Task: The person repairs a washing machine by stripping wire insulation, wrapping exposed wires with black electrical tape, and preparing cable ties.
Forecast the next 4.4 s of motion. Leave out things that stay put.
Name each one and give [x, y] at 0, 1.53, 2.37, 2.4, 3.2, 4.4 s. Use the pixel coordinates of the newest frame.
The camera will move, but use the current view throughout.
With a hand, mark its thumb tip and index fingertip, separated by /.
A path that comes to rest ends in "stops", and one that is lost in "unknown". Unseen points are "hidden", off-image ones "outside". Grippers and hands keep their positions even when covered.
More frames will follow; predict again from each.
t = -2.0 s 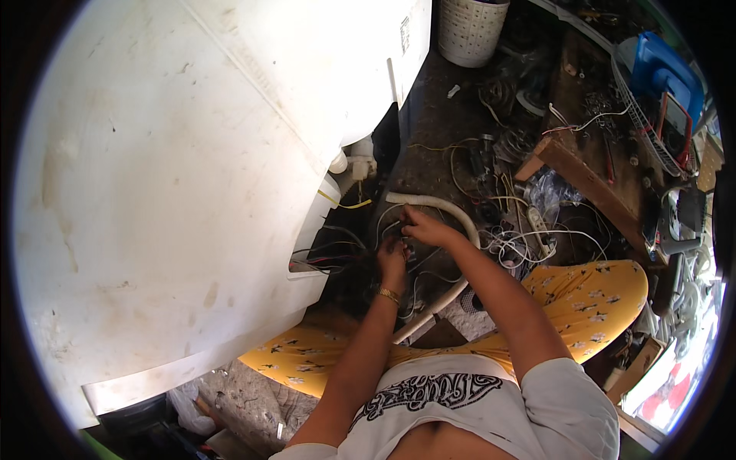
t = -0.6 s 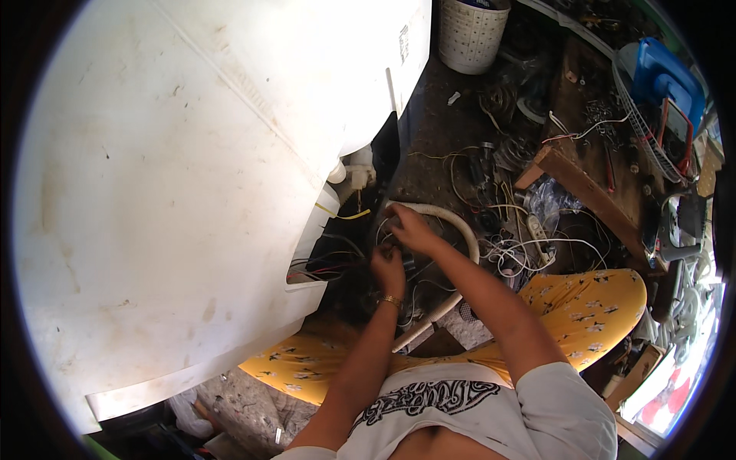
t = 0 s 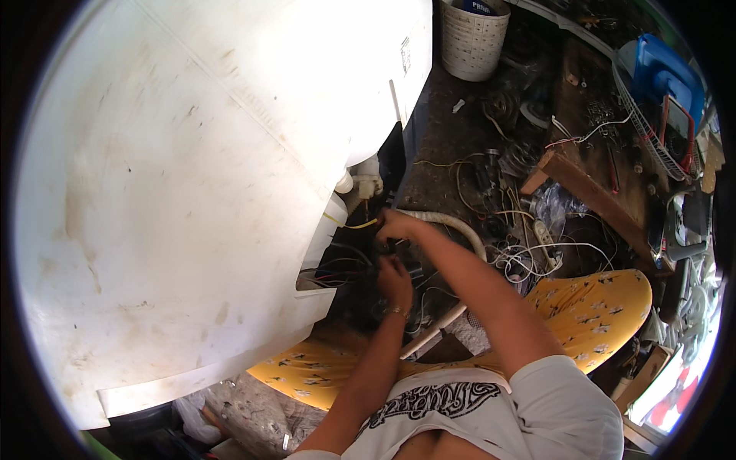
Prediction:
black electrical tape roll: [382, 220] hidden [407, 235] [407, 235] hidden hidden
right hand: [382, 240]/[378, 229] [382, 245]/[387, 234] [399, 248]/[401, 244] [399, 250]/[401, 246] [383, 252]/[375, 234] [364, 249]/[378, 252]

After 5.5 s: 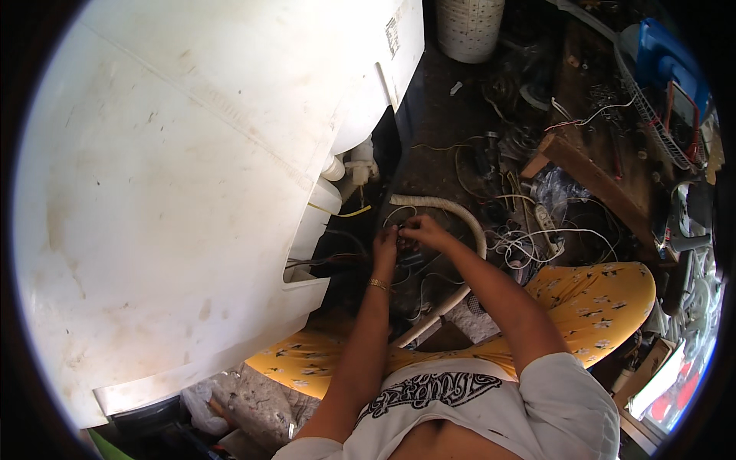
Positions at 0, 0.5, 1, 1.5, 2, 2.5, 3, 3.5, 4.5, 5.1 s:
bundle of multicolored wires: [345, 258] [337, 262] [331, 269] [344, 261] stops
left hand: [392, 224]/[397, 229] [388, 227]/[392, 227] [378, 240]/[372, 237] [394, 236]/[389, 230] [391, 237]/[392, 239] [390, 238]/[398, 242] [395, 241]/[389, 240] [394, 234]/[394, 237] [396, 242]/[397, 243] [397, 245]/[391, 237]
right hand: [401, 232]/[403, 234] [386, 234]/[399, 237] [330, 311]/[323, 293] [389, 223]/[390, 232] [395, 229]/[395, 231] [395, 235]/[395, 237] [387, 235]/[390, 237] [394, 227]/[391, 228] [390, 234]/[393, 239] [391, 233]/[392, 222]

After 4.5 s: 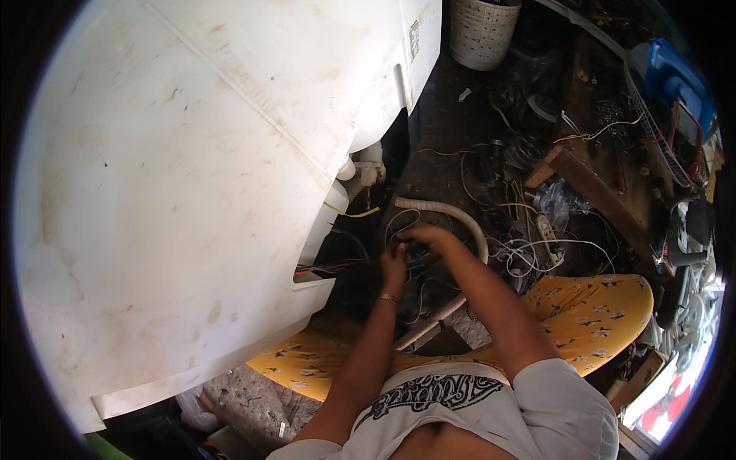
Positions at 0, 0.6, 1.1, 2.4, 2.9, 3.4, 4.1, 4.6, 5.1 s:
black electrical tape roll: [405, 236] [407, 228] [424, 239] [418, 244] [422, 244] [426, 239] [437, 250] [435, 228] [426, 222]
left hand: [404, 244]/[405, 245] [405, 247]/[399, 238] [429, 250]/[419, 233] [426, 252]/[410, 233] [427, 254]/[418, 234] [427, 248]/[413, 230] [424, 257]/[423, 254] [375, 247]/[374, 250] [382, 240]/[378, 237]
right hand: [398, 235]/[400, 241] [401, 234]/[402, 223] [438, 230]/[423, 214] [434, 249]/[434, 241] [436, 247]/[437, 238] [432, 249]/[431, 222] [434, 258]/[430, 244] [427, 232]/[429, 224] [419, 227]/[421, 221]

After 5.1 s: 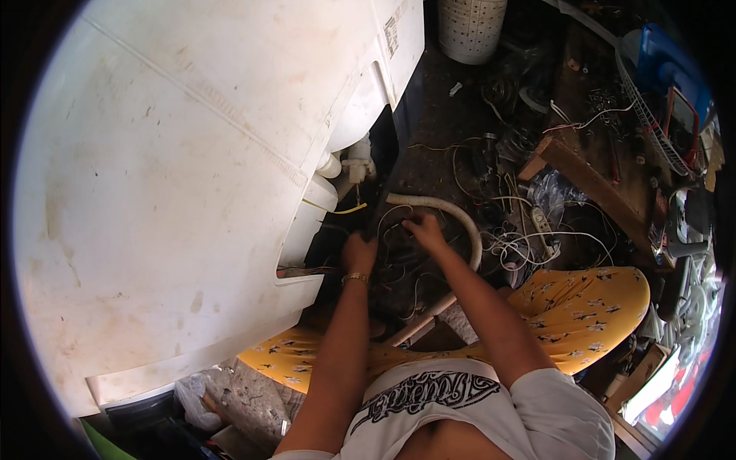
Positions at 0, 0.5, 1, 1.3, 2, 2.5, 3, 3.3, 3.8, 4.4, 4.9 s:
black electrical tape roll: [413, 219] [394, 217] [404, 211] [396, 215] [394, 234] [395, 233] [380, 237] [384, 227] hidden hidden [395, 221]
bundle of multicolored wires: [328, 269] [333, 274] [336, 274] [335, 277] [341, 277] [344, 276] [339, 277] [345, 274] [346, 269] [343, 274] [337, 269]
left hand: [370, 238]/[366, 236] [384, 242]/[378, 231] [374, 242]/[368, 229] [382, 254]/[376, 244] [393, 259]/[387, 249] [387, 250]/[389, 248] [379, 248]/[381, 249] [389, 251]/[387, 249] [409, 251]/[400, 251] [387, 253]/[387, 250] [387, 250]/[388, 244]
right hand: [405, 224]/[407, 218] [387, 232]/[386, 227] [397, 223]/[396, 218] [390, 227]/[389, 221] [393, 250]/[396, 239] [392, 246]/[396, 242] [382, 248]/[373, 227] [382, 235]/[376, 219] [375, 239]/[377, 235] [373, 246]/[360, 224] [413, 242]/[394, 233]

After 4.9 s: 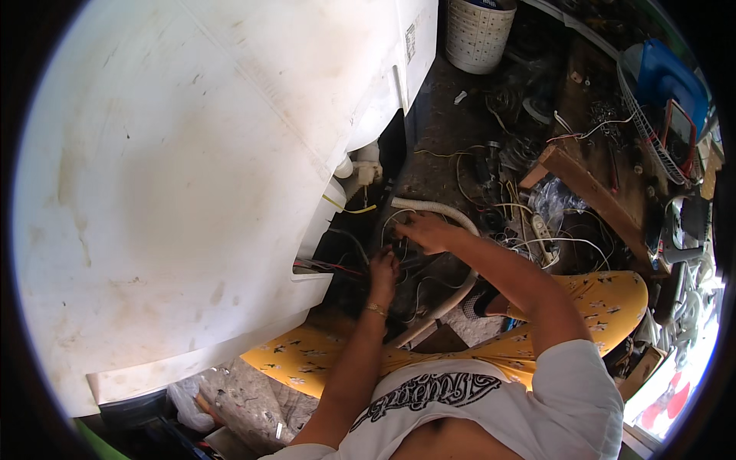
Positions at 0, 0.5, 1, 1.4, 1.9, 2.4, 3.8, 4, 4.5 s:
black electrical tape roll: [403, 224] [396, 216] [389, 208] [399, 225] [393, 216] [387, 206] hidden [385, 214] [400, 236]
bundle of multicolored wires: [343, 270] [338, 274] [345, 273] [339, 272] [334, 275] [345, 272] [346, 273] [337, 276] [329, 261]
left hand: [393, 252]/[394, 247] [390, 247]/[380, 244] [386, 251]/[382, 249] [389, 249]/[392, 245] [386, 247]/[378, 245] [389, 247]/[385, 244] [397, 250]/[390, 245] [375, 243]/[372, 240] [385, 242]/[389, 239]
right hand: [419, 245]/[402, 236] [376, 241]/[374, 236] [388, 228]/[382, 204] [422, 244]/[400, 232] [367, 234]/[367, 229] [386, 222]/[381, 198] [371, 239]/[365, 227] [382, 216]/[378, 210] [397, 244]/[396, 230]

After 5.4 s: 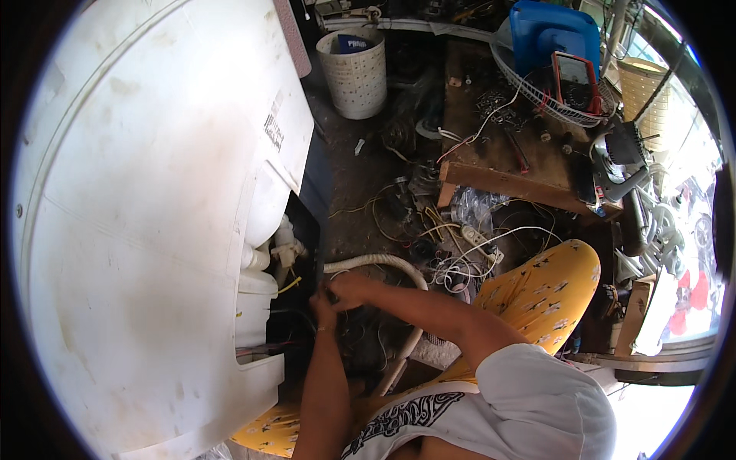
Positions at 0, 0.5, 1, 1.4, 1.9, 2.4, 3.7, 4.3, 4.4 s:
black electrical tape roll: [331, 296] [409, 225] [485, 152] [490, 150] [490, 150] [490, 150] [490, 150] hidden hidden
bundle of multicolored wires: [285, 345] [276, 347] [289, 351] [288, 348] [298, 349] [297, 348] [290, 344] [292, 333] [288, 327]
left hand: [321, 281]/[331, 284] [297, 291]/[306, 288] [331, 313]/[327, 313] [334, 315]/[323, 314] [334, 315]/[332, 318] [328, 310]/[334, 312] [335, 315]/[332, 309] [331, 328]/[324, 322] [315, 319]/[328, 315]
right hand: [337, 308]/[331, 286] [277, 306]/[270, 276] [444, 162]/[459, 147] [324, 305]/[335, 309] [332, 305]/[338, 306] [328, 300]/[334, 307] [332, 290]/[332, 298] [361, 344]/[352, 326] [348, 347]/[340, 324]

